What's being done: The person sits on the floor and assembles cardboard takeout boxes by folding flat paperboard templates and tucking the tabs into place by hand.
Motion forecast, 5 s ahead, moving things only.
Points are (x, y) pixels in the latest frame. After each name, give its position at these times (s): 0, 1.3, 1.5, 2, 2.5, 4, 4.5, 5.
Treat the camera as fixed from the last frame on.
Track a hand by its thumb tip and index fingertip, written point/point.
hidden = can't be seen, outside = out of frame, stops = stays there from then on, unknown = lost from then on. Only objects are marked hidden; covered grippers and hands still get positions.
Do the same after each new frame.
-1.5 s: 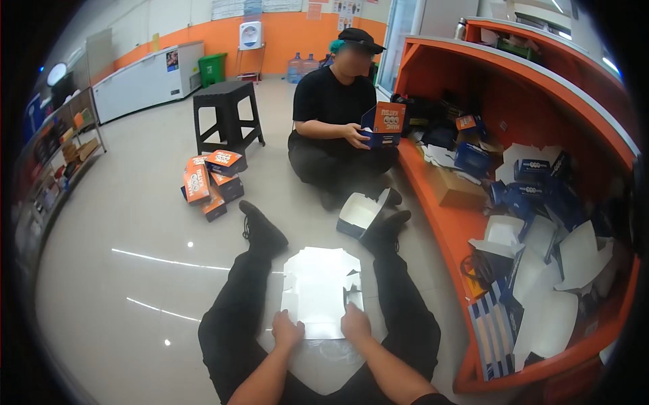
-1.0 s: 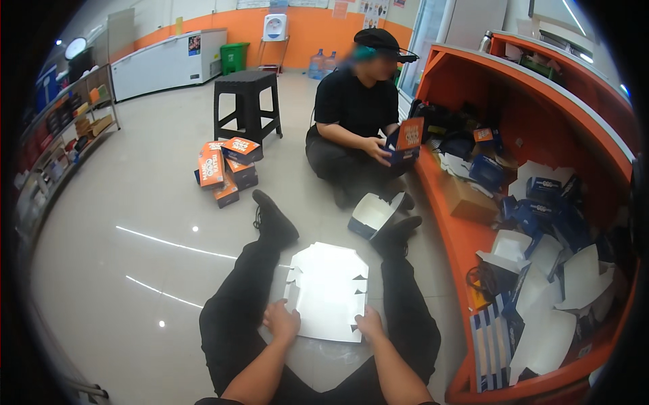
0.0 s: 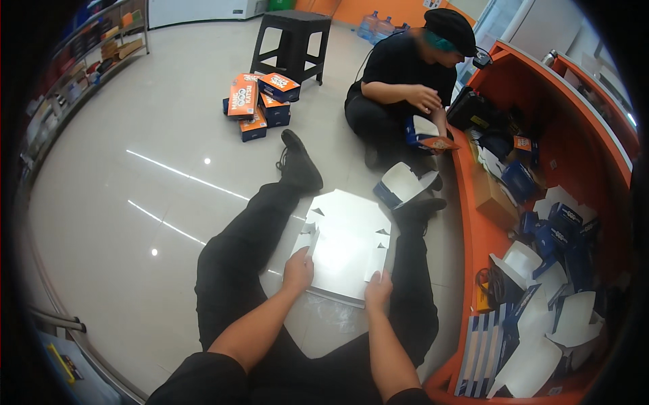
blue and white paperboard takeout box: (343, 248) (319, 243) (320, 243) (335, 246) (326, 267) stops
left hand: (308, 257)/(307, 248) (330, 270)/(337, 262) (334, 273)/(340, 263) (340, 292)/(344, 275) (337, 284)/(335, 276) (319, 288)/(322, 278) (320, 294)/(322, 283) (316, 289)/(320, 280)
right hand: (378, 270)/(381, 264) (338, 288)/(339, 276) (340, 288)/(342, 277) (356, 283)/(364, 265) (384, 266)/(375, 259) (347, 288)/(347, 282) (332, 296)/(329, 292) (328, 295)/(325, 293)

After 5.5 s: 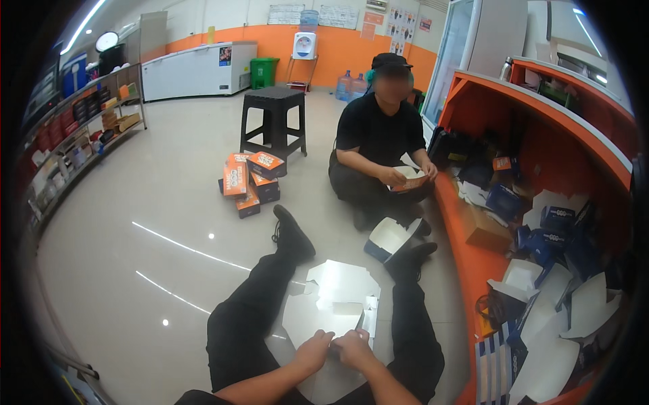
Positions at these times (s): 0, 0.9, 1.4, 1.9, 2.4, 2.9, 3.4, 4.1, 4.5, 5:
blue and white paperboard takeout box: (327, 319) (355, 325) (345, 313) (345, 310) (341, 319) (343, 321) (539, 236) hidden hidden hidden
blue and white paperboard takeout box: (343, 278) (343, 278) (343, 278) (343, 278) (343, 278) (343, 278) (343, 278) (345, 301) (338, 299) (325, 302)
left hand: (326, 345)/(332, 333) (333, 364)/(332, 337) (307, 350)/(315, 335) (332, 345)/(333, 319) (333, 347)/(337, 333) (332, 352)/(340, 339) (324, 337)/(317, 304) (313, 336)/(297, 308) (301, 325)/(288, 310) (296, 334)/(277, 321)
right hand: (340, 347)/(334, 343) (398, 316)/(388, 310) (390, 316)/(388, 302) (369, 322)/(373, 317) (353, 329)/(363, 323) (346, 340)/(352, 326) (551, 262)/(558, 257) (362, 329)/(376, 321) (348, 336)/(367, 325) (352, 327)/(360, 324)

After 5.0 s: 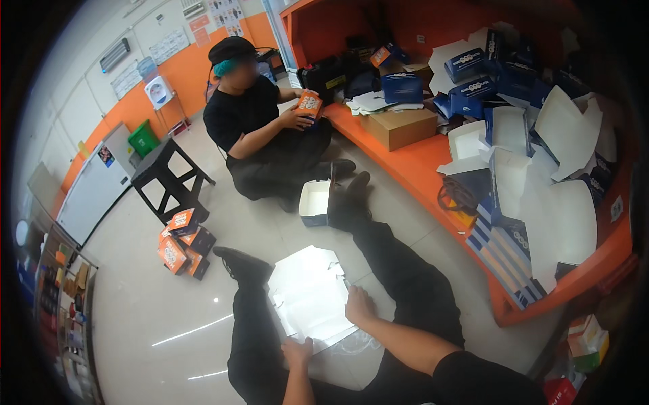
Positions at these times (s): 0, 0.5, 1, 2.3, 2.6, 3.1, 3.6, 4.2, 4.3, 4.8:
blue and white paperboard takeout box: (309, 296) (309, 285) (319, 296) (258, 311) (265, 310) (297, 317) (302, 318) (305, 317) (306, 315) (304, 321)
left hand: (309, 337)/(289, 337) (295, 320)/(280, 321) (344, 328)/(323, 318) (312, 323)/(306, 307) (322, 325)/(317, 308) (316, 326)/(318, 320) (318, 323)/(318, 309) (321, 323)/(321, 309) (321, 321)/(321, 308) (326, 325)/(325, 310)
right hand: (349, 299)/(354, 291) (350, 283)/(349, 276) (347, 319)/(342, 299) (328, 328)/(318, 324) (329, 322)/(323, 312) (338, 298)/(337, 276) (333, 316)/(327, 305) (334, 319)/(331, 312) (334, 315)/(333, 307) (340, 323)/(337, 318)

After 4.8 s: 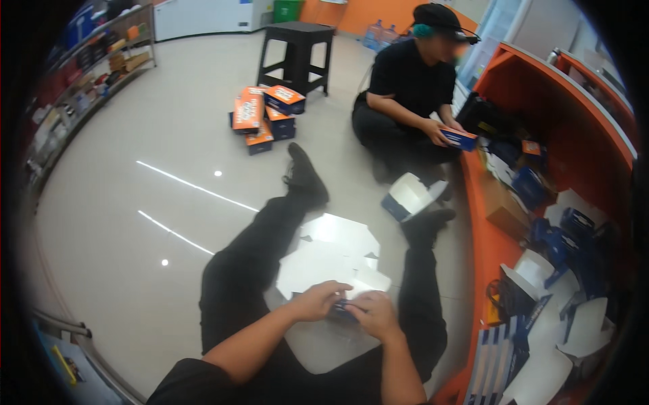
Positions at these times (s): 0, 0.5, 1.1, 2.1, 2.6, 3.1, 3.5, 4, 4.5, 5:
blue and white paperboard takeout box: (333, 280) (345, 277) (341, 278) (374, 267) (367, 269) (360, 274) (360, 277) (365, 277) (345, 286) (554, 229)
left hand: (337, 296)/(350, 284) (334, 294)/(336, 284) (330, 299)/(332, 297) (346, 299)/(350, 269) (340, 296)/(342, 282) (346, 298)/(351, 275) (344, 306)/(348, 289) (341, 301)/(349, 290) (337, 302)/(348, 292) (326, 289)/(324, 255)
right hand: (351, 306)/(352, 300) (363, 302)/(365, 298) (351, 309)/(352, 306) (415, 278)/(408, 267) (426, 281)/(415, 262) (386, 283)/(386, 277) (362, 293)/(366, 280) (366, 288)/(373, 280) (354, 298)/(359, 283) (560, 269)/(578, 268)

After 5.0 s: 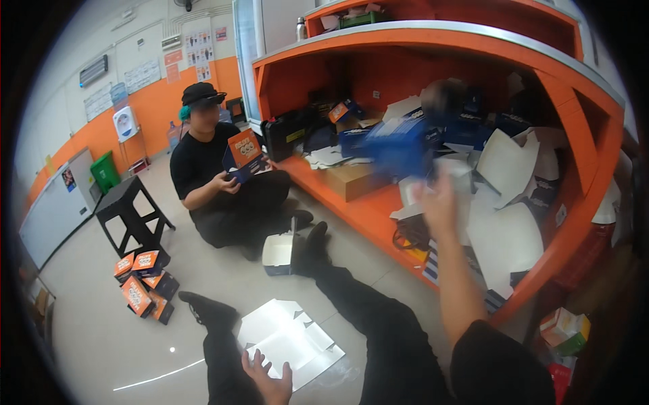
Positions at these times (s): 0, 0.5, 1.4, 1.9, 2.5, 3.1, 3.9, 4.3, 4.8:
blue and white paperboard takeout box: (398, 147) (464, 98) (397, 192) (374, 201) stops
blue and white paperboard takeout box: (287, 342) (287, 342) (286, 343) (286, 343) (279, 341) (277, 340) (246, 358) (240, 352) (252, 346)
left hand: (286, 365)/(257, 349) (285, 371)/(255, 365) (290, 368)/(264, 366) (286, 369)/(262, 367) (280, 370)/(258, 369) (292, 369)/(278, 362) (250, 356)/(255, 351) (270, 361)/(268, 348) (292, 358)/(287, 347)
right hand: (414, 179)/(432, 156) (316, 337)/(319, 318) (381, 200)/(387, 200) (379, 214)/(377, 219) (317, 346)/(318, 339) (302, 354)/(300, 351) (294, 378)/(278, 347) (300, 370)/(285, 360) (294, 367)/(289, 357)

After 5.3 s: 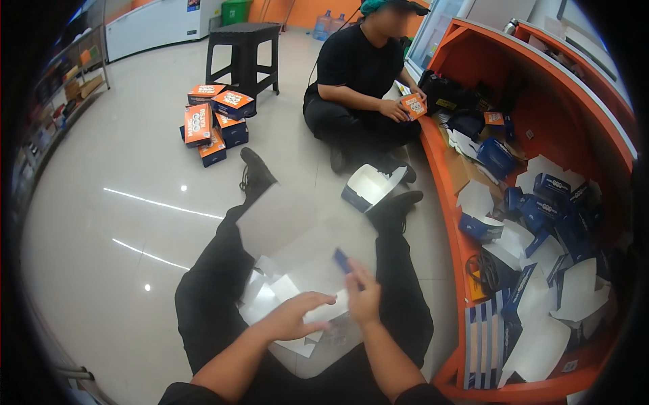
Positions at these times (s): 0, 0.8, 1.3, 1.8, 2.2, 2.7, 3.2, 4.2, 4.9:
blue and white paperboard takeout box: (304, 258) (313, 276) (309, 279) (306, 274) (319, 267) (309, 275) (309, 276) (320, 256) (328, 263)
left hand: (324, 316)/(328, 288) (307, 287)/(309, 285) (309, 290)/(310, 283) (309, 295)/(314, 283) (296, 290)/(300, 281) (305, 293)/(303, 291) (299, 297)/(303, 299) (305, 288)/(296, 266) (283, 295)/(269, 255)
right hand: (346, 271)/(349, 258) (339, 282)/(346, 270) (336, 285)/(340, 278) (326, 295)/(327, 290) (349, 283)/(350, 281) (324, 303)/(324, 302) (319, 303)/(320, 303) (374, 258)/(365, 252) (378, 261)/(367, 248)

